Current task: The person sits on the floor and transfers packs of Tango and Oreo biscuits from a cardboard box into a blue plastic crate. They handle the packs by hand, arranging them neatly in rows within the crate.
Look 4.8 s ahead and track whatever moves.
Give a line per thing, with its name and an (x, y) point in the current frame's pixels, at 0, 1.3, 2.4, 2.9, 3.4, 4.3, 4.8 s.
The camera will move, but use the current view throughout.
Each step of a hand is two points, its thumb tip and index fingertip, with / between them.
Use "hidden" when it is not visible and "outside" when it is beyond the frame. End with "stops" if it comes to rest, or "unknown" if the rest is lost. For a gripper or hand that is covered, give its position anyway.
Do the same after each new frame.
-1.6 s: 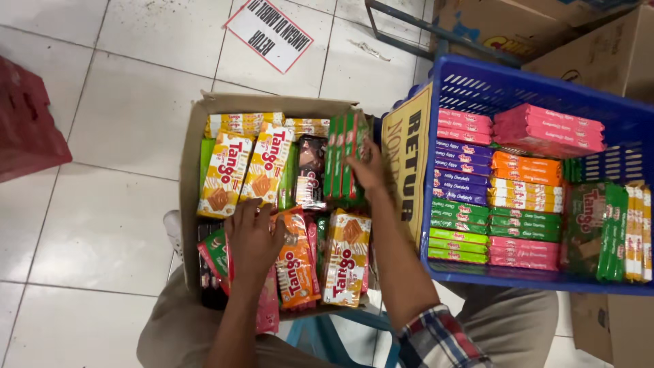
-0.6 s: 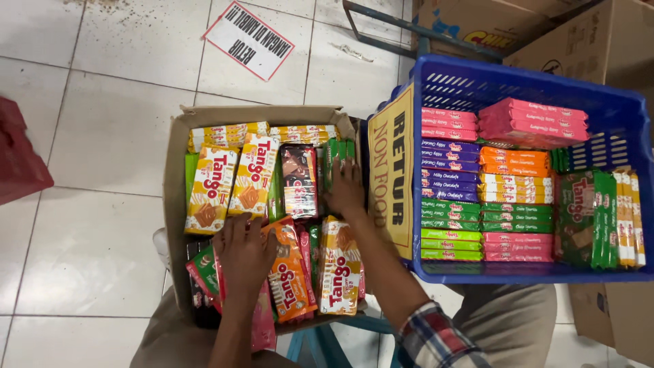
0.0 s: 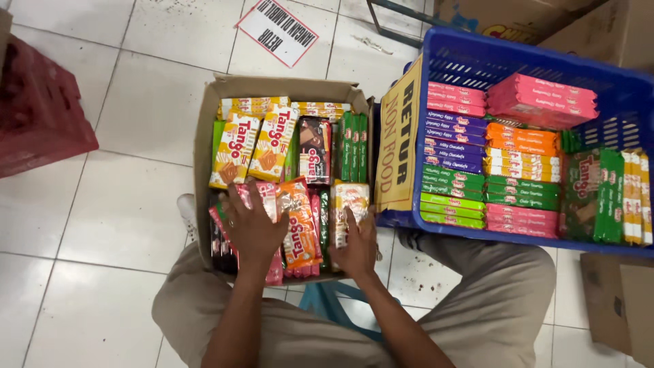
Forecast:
black Tango wafer packs: (315, 150) (315, 150) (313, 145) (319, 142) (323, 145) (322, 134) (322, 134)
pink Tango wafer packs: (260, 231) (357, 224) (356, 222) (356, 222) (356, 222) (356, 222) (351, 217)
left hand: (285, 216)/(250, 185) (299, 212)/(288, 195) (290, 194)/(285, 176) (299, 197)/(292, 177) (299, 196)/(293, 177) (293, 190)/(286, 174) (291, 192)/(286, 177)
right hand: (333, 248)/(347, 207) (376, 238)/(378, 204) (292, 147)/(326, 118) (318, 140)/(311, 116) (304, 140)/(315, 107) (317, 150)/(332, 122) (339, 245)/(359, 201)

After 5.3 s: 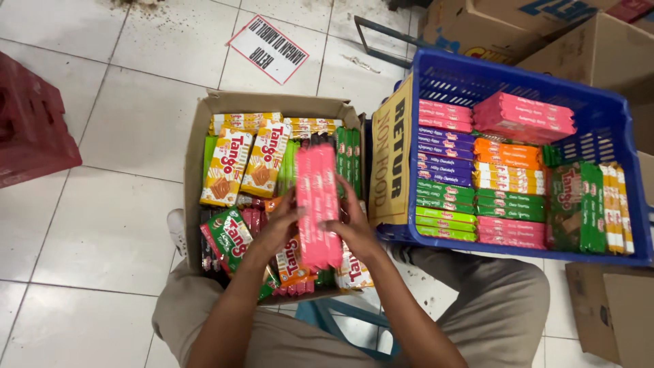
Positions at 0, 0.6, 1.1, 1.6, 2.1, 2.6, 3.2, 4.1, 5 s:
pink Tango wafer packs: (318, 206) (300, 139) (301, 148) (304, 137) (302, 160) stops
yellow and white Tango wafer packs: (266, 157) (266, 157) (266, 157) (266, 157) (266, 157) (266, 157) (266, 157) (266, 151) (248, 137)
left hand: (312, 208)/(307, 179) (282, 181)/(259, 161) (281, 201)/(269, 182) (279, 200)/(267, 184) (283, 201)/(270, 185) (273, 197)/(260, 183) (262, 198)/(251, 185) (236, 194)/(221, 184) (244, 186)/(226, 176)
right hand: (316, 225)/(336, 172) (286, 146)/(327, 107) (285, 154)/(306, 123) (291, 142)/(301, 115) (284, 187)/(290, 150) (280, 177)/(284, 156) (279, 256)/(289, 214) (237, 174)/(266, 144) (240, 158)/(257, 126)

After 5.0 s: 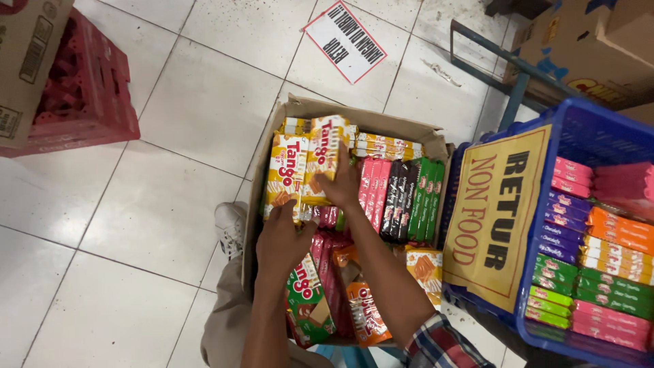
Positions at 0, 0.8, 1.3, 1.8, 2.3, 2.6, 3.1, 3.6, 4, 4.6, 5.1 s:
yellow and white Tango wafer packs: (324, 158) (340, 188) (347, 188) stops
yellow and white Tango wafer packs: (287, 176) (287, 176) (287, 176) (288, 172) (291, 172) (301, 177) (316, 186) stops
dark green Tango wafer packs: (307, 294) (307, 294) (307, 294) (307, 294) (307, 294) (307, 294) (307, 294) (308, 297) (301, 297) (305, 201) (285, 162)
left hand: (318, 223)/(296, 203) (320, 227)/(303, 203) (321, 227)/(303, 204) (296, 223)/(282, 209) (291, 220)/(269, 204) (298, 224)/(277, 204) (296, 223)/(274, 205) (314, 254)/(273, 227) (314, 267)/(268, 234) (249, 234)/(220, 224) (269, 221)/(243, 214)
right hand: (311, 181)/(334, 146) (319, 199)/(316, 183) (323, 230)/(322, 209) (280, 202)/(294, 168) (264, 189)/(297, 148) (303, 192)/(311, 149) (295, 194)/(300, 177) (340, 236)/(341, 210) (340, 319)/(352, 285) (292, 201)/(320, 155) (272, 169)/(282, 138)

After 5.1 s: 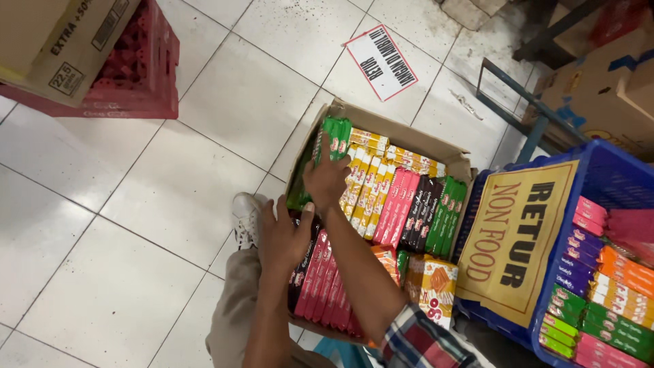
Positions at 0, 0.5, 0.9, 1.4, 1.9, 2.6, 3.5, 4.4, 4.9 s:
dark green Tango wafer packs: (327, 158) (327, 173) (322, 174) stops
yellow and white Tango wafer packs: (432, 298) (432, 298) (432, 298) (432, 300) (435, 275) (424, 133) (430, 159) stops
orange Tango wafer packs: (382, 281) (382, 281) (382, 281) (378, 291) (374, 302) (374, 302) (374, 302) (378, 298) (391, 300)
left hand: (314, 206)/(284, 199) (321, 208)/(291, 205) (348, 236)/(332, 208) (375, 249)/(372, 231) (437, 273)/(414, 225) (397, 238)/(386, 207) (391, 238)/(378, 215) (416, 302)/(377, 254) (421, 316)/(376, 254)
right hand: (313, 163)/(327, 136) (300, 203)/(310, 174) (405, 283)/(420, 261) (420, 319)/(454, 286) (459, 299)/(453, 256) (434, 161)/(449, 122) (422, 176)/(427, 155) (410, 318)/(416, 301) (425, 334)/(439, 297)

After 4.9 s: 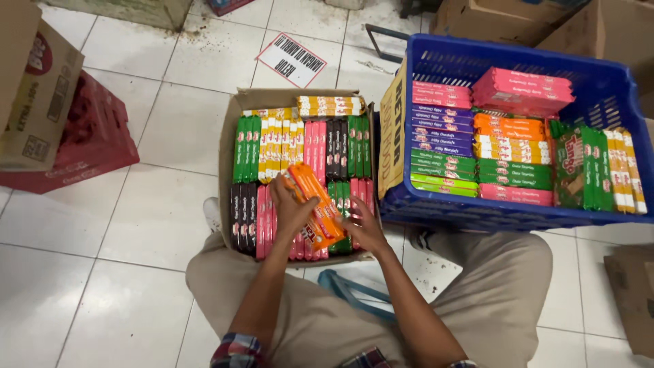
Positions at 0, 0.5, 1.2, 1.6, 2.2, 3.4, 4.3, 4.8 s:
orange Tango wafer packs: (312, 206) (294, 145) (262, 94) (263, 95) (260, 103) stops
dark green Tango wafer packs: (582, 168) (582, 168) (582, 168) (582, 168) (582, 168) (582, 168) (592, 150) (476, 175)
left hand: (323, 200)/(282, 173) (276, 156)/(243, 126) (273, 158)/(258, 145) (273, 162)/(258, 150) (277, 165)/(263, 153) (474, 179)/(468, 176) (461, 180)/(448, 175) (454, 194)/(435, 164)
right hand: (337, 217)/(351, 194) (289, 155)/(296, 122) (268, 102)/(240, 73) (262, 101)/(235, 83) (257, 125)/(256, 105) (554, 206)/(557, 195) (579, 155)/(613, 143) (475, 192)/(489, 163)

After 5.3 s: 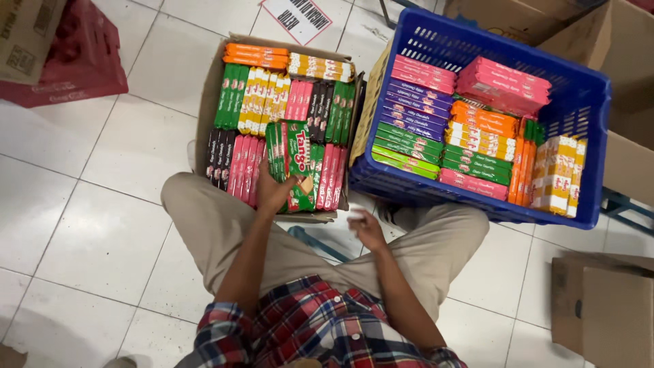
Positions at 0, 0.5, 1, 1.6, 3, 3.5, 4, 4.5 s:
dark green Tango wafer packs: (290, 166) (290, 171) (259, 157) (208, 148) (222, 153) stops
yellow and white Tango wafer packs: (559, 176) (559, 176) (559, 176) (559, 176) (559, 176) (556, 162) (561, 164) (430, 155)
left hand: (301, 179)/(272, 156) (288, 181)/(267, 163) (269, 180)/(245, 147) (228, 168)/(208, 145) (461, 198)/(460, 192) (457, 194)/(459, 179) (448, 216)/(456, 181) (449, 155)/(437, 141)
right hand: (348, 220)/(350, 208) (346, 223)/(348, 219) (343, 223)/(346, 220) (344, 227)/(346, 224) (514, 196)/(522, 193) (553, 177)/(586, 158) (573, 168)/(604, 164) (456, 169)/(439, 159)

